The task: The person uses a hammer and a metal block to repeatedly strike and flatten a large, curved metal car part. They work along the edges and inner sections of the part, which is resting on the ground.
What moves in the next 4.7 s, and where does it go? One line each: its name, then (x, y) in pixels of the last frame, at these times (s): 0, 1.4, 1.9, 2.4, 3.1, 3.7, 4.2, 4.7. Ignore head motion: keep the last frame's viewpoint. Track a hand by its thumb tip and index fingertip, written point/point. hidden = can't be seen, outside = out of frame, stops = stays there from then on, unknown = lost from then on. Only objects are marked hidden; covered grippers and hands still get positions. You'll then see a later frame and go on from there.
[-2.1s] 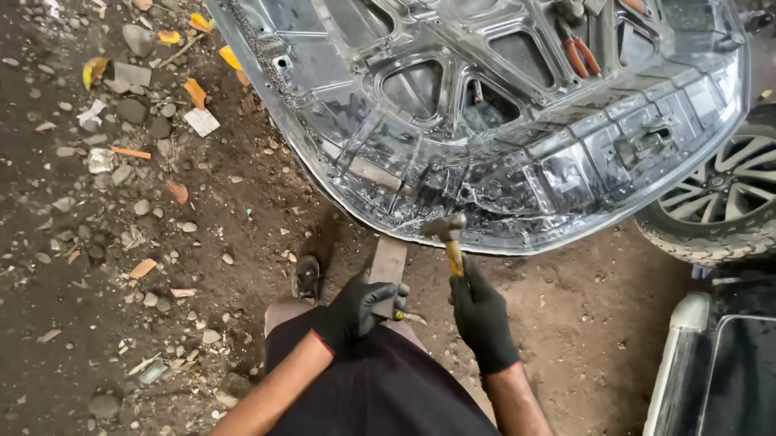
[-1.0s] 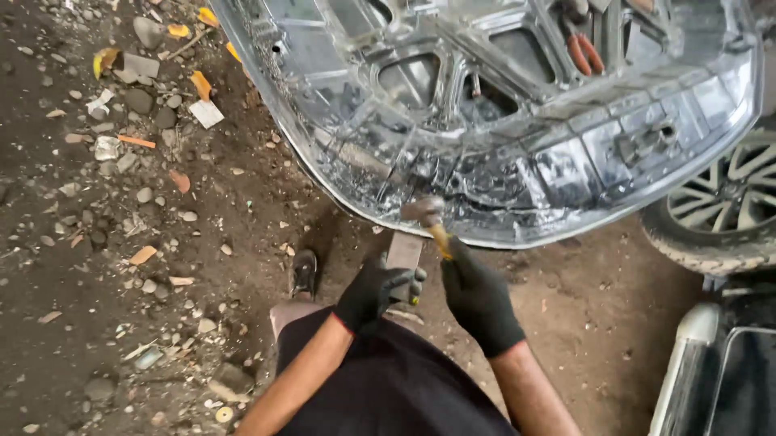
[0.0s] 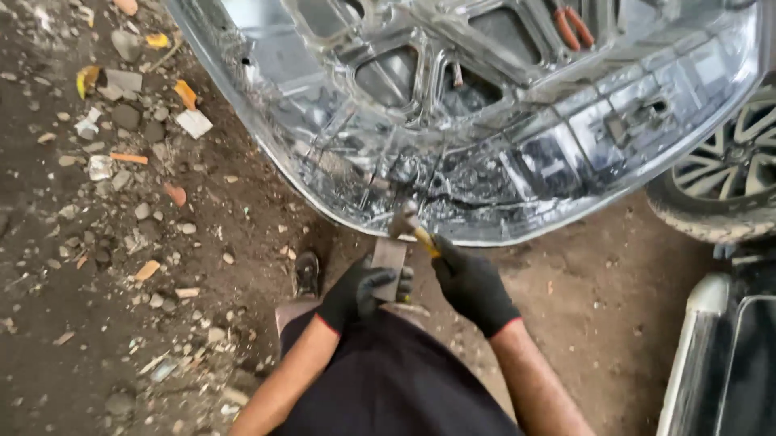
yellow-handled ball-peen hammer: (426, 242) (453, 259) (446, 254) (453, 252) (401, 251) (400, 247) (396, 248) (458, 301)
flat rusty metal block: (387, 269) (405, 282) (409, 270) (405, 274) (358, 275) (350, 267) (354, 268) (359, 266)
left hand: (394, 275)/(405, 266) (412, 281)/(422, 283) (415, 286)/(428, 289) (412, 284)/(424, 285) (362, 276)/(371, 265) (356, 274)/(369, 272) (357, 281)/(369, 280) (357, 276)/(374, 278)
right hand: (436, 269)/(434, 243) (463, 274)/(463, 244) (460, 281)/(460, 254) (458, 283)/(459, 256) (410, 266)/(407, 239) (403, 265)/(404, 237) (403, 262)/(399, 239) (456, 313)/(460, 312)

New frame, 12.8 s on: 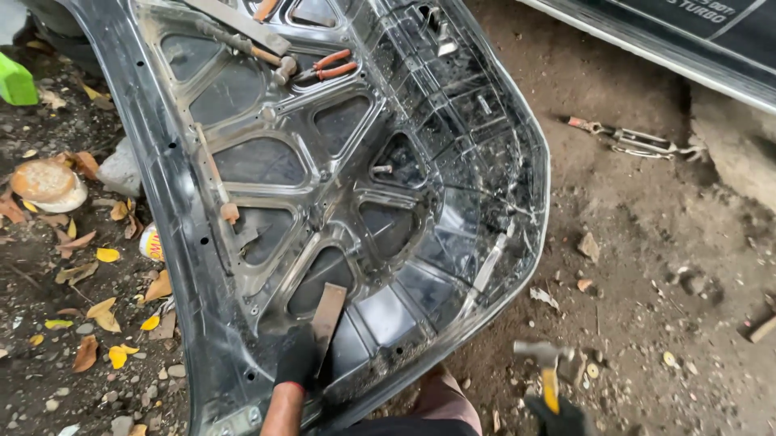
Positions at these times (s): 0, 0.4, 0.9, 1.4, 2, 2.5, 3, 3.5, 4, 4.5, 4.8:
yellow-handled ball-peen hammer: hidden (540, 181) (513, 129) (516, 128) (517, 132) (515, 130) (477, 131) (455, 130) (475, 123) (454, 130) (450, 127)
flat rusty metal block: (324, 327) (317, 309) stops
left hand: (323, 336)/(311, 331) (396, 258)/(384, 244) (419, 166)/(415, 147) (418, 166)/(417, 152) (419, 165)/(418, 153) (418, 170)/(415, 170) (396, 170)/(382, 160) (391, 170)/(370, 159) (395, 174)/(380, 162) (416, 174)/(401, 164) (409, 166)/(383, 146)

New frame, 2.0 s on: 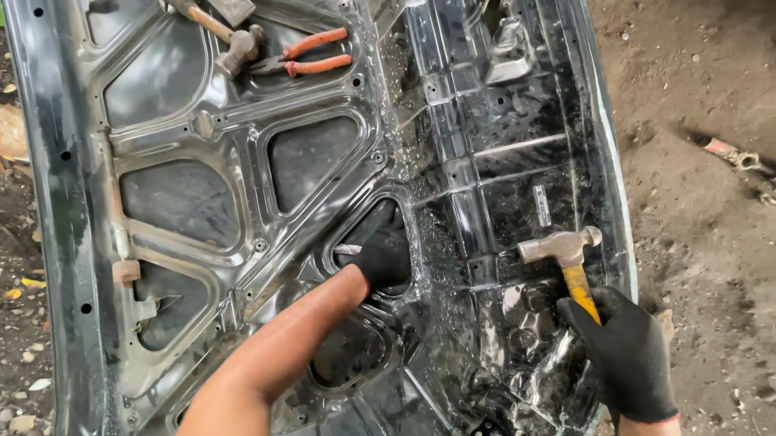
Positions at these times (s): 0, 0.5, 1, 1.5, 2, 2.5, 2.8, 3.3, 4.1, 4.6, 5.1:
yellow-handled ball-peen hammer: (581, 294) (578, 294) (494, 313) (471, 251) (513, 242) (471, 249) (462, 250) (458, 245) (493, 245) (507, 255) outside
flat rusty metal block: outside outside outside outside outside outside outside outside (222, 433) (232, 430) (220, 424)
left hand: (413, 255)/(418, 231) (407, 267)/(405, 259) (364, 275)/(350, 249) (355, 276)/(330, 247) (360, 284)/(345, 254) (395, 286)/(382, 252) (389, 268)/(362, 217) (376, 281)/(350, 249) (262, 414)/(231, 390) (265, 412)/(237, 388) (235, 433)/(223, 389)
right hand: (565, 304)/(579, 298) (561, 304)/(576, 301) (484, 339)/(487, 305) (465, 275)/(478, 276) (508, 264)/(506, 272) (465, 271)/(464, 277) (458, 272)/(456, 280) (452, 267)/(452, 274) (484, 262)/(485, 273) (493, 272)/(495, 284) outside

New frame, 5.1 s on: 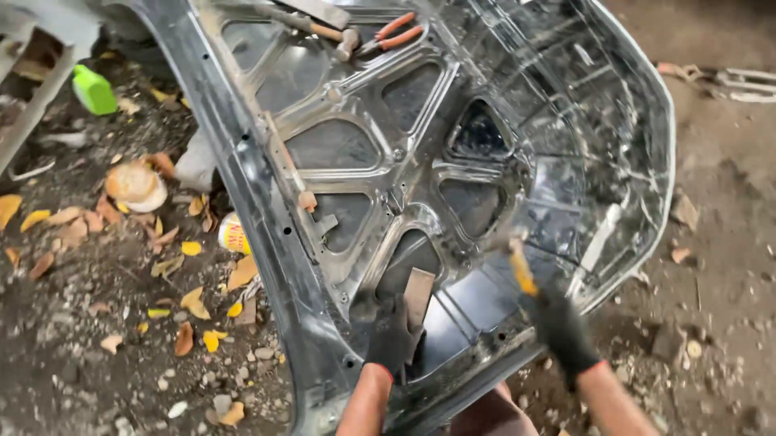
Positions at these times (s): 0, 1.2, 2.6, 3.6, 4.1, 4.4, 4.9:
yellow-handled ball-peen hammer: (524, 274) (493, 325) hidden hidden hidden hidden (503, 352)
left hand: (420, 325)/(398, 295) (359, 243)/(352, 213) (464, 174)/(467, 154) (484, 177)/(481, 174) (477, 185)/(477, 162) (415, 295)/(422, 264) (307, 213)/(291, 188)
right hand: (526, 298)/(529, 297) (486, 362)/(483, 351) unknown

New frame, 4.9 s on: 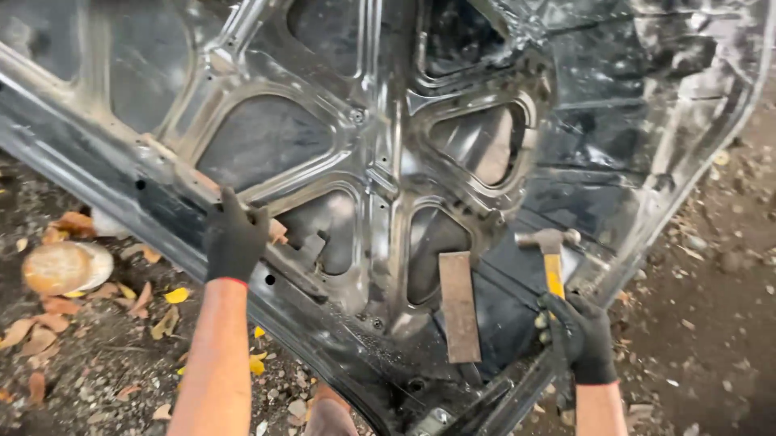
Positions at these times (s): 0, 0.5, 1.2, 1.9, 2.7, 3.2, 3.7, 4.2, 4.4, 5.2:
yellow-handled ball-peen hammer: (554, 279) (563, 281) (562, 275) (658, 174) outside outside outside outside outside outside
flat rusty metal block: (458, 308) (458, 308) (461, 330) (489, 262) outside outside outside outside outside (493, 6)
left hand: (261, 209)/(225, 187) (464, 338)/(445, 317) (450, 332)/(447, 320) (459, 230)/(453, 222) outside (518, 75)/(504, 63) (522, 68)/(507, 68) (531, 50)/(514, 25) (527, 39)/(491, 19) (501, 4)/(495, 8)
right hand: (552, 300)/(544, 302) (562, 303)/(553, 304) (557, 292)/(551, 297) (662, 194)/(660, 171) (640, 30)/outside unknown

